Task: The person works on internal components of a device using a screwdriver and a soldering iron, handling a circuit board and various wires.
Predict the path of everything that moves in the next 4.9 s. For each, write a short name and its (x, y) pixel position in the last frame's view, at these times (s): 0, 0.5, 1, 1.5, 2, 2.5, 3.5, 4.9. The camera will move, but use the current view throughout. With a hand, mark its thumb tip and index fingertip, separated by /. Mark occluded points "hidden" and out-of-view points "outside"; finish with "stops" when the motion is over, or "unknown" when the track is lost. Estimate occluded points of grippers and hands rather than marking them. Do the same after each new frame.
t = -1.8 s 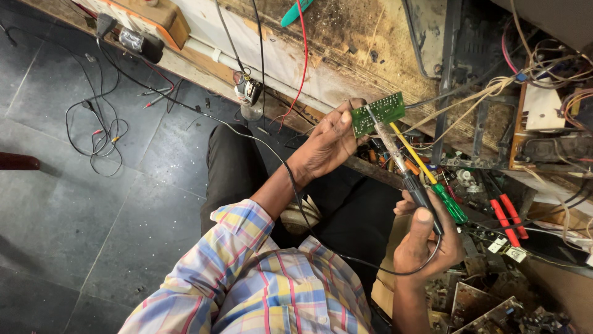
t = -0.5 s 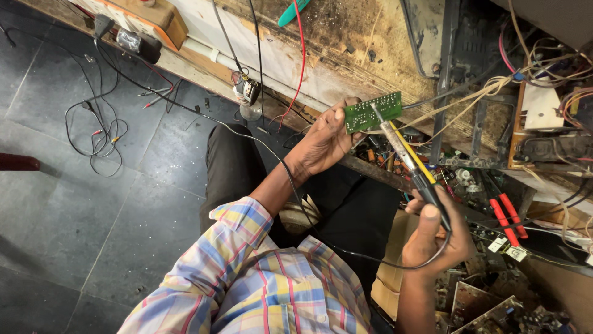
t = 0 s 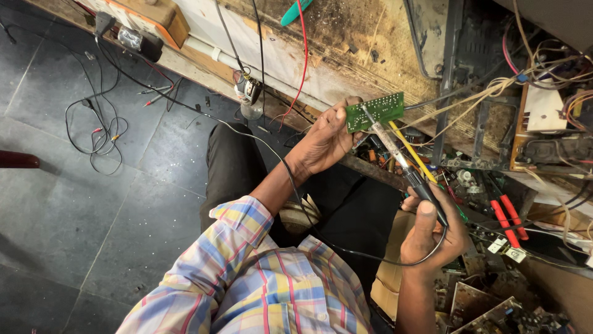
soldering iron with black handle: (406, 167) (406, 167) (402, 169) (401, 168) (401, 168) (402, 168) (417, 172) (443, 130)
right hand: (427, 205)/(433, 185) (428, 205)/(431, 184) (414, 203)/(424, 183) (414, 198)/(424, 180) (414, 198)/(424, 181) (417, 199)/(425, 182) (448, 203)/(443, 190) (499, 144)/(466, 144)

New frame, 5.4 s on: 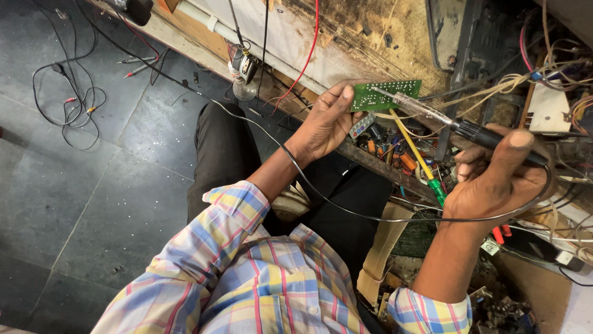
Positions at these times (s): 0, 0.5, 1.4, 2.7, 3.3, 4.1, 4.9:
soldering iron with black handle: (459, 126) (462, 123) (461, 129) (460, 127) (459, 126) (460, 128) (452, 138)
right hand: (519, 144)/(480, 143) (522, 136)/(483, 142) (526, 138)/(483, 144) (526, 133)/(484, 152) (528, 130)/(486, 154) (526, 134)/(490, 154) (491, 157)/(485, 152)

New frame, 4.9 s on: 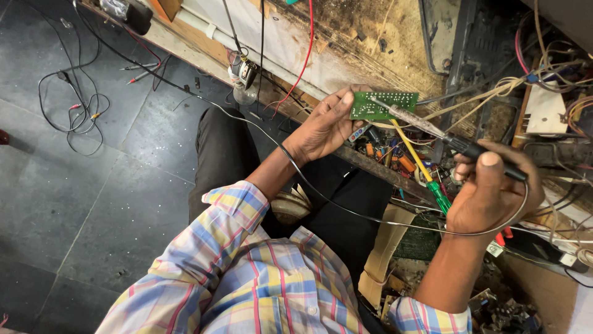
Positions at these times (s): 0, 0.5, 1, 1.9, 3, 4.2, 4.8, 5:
small green circuit board: (384, 106) (384, 107) (383, 107) (383, 107) (372, 126) (377, 141) (387, 168) (388, 169)
soldering iron with black handle: (449, 139) (447, 139) (443, 140) (415, 159) (447, 172) (430, 186) (418, 138) (429, 137)
left hand: (348, 97)/(367, 95) (350, 100)/(368, 93) (346, 98)/(370, 94) (348, 97)/(366, 102) (346, 99)/(338, 99) (370, 140)/(368, 135) (369, 133)/(370, 140) (370, 133)/(373, 141)
right hand: (488, 158)/(483, 153) (485, 160)/(480, 154) (482, 161)/(475, 156) (440, 193)/(437, 176) (461, 219)/(459, 197) (427, 225)/(449, 212) (374, 185)/(412, 171) (383, 183)/(421, 171)

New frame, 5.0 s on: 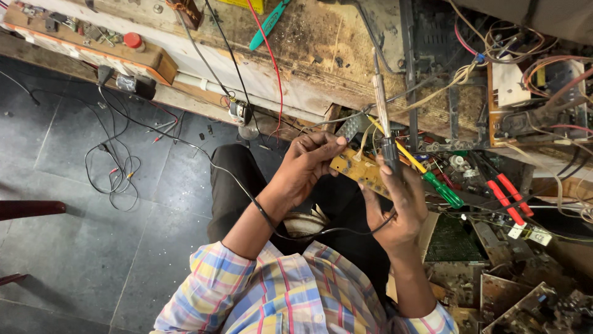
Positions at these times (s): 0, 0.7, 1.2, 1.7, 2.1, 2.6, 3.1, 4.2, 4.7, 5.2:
small green circuit board: (361, 169) (364, 169) (366, 169) (371, 141) (367, 132) (370, 140) (366, 129) (376, 129) stops
soldering iron with black handle: (387, 133) (404, 131) (402, 132) (405, 69) (403, 64) (397, 93) (388, 85) (427, 168) (435, 164) (437, 155)
left hand: (340, 140)/(345, 147) (333, 138)/(338, 143) (336, 142)/(342, 140) (329, 143)/(350, 138) (322, 133)/(342, 130) (335, 134)/(353, 133) (335, 118)/(356, 120) (343, 120)/(363, 122) (349, 121)/(367, 123) (348, 119)/(366, 118)
right hand: (361, 183)/(383, 165) (369, 187)/(403, 168) (374, 185)/(403, 165) (377, 129)/(404, 98) (394, 122)/(405, 101) (388, 140)/(399, 119) (384, 129)/(387, 113) (461, 195)/(456, 181) (471, 190)/(466, 177) (475, 177)/(472, 163)

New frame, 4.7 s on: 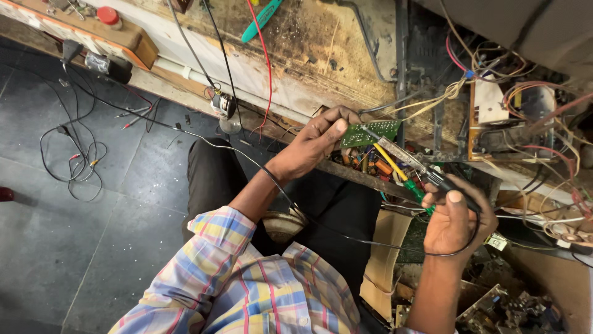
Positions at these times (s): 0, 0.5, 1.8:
right hand: (454, 194)/(449, 181) (458, 181)/(455, 168) (446, 189)/(441, 174)

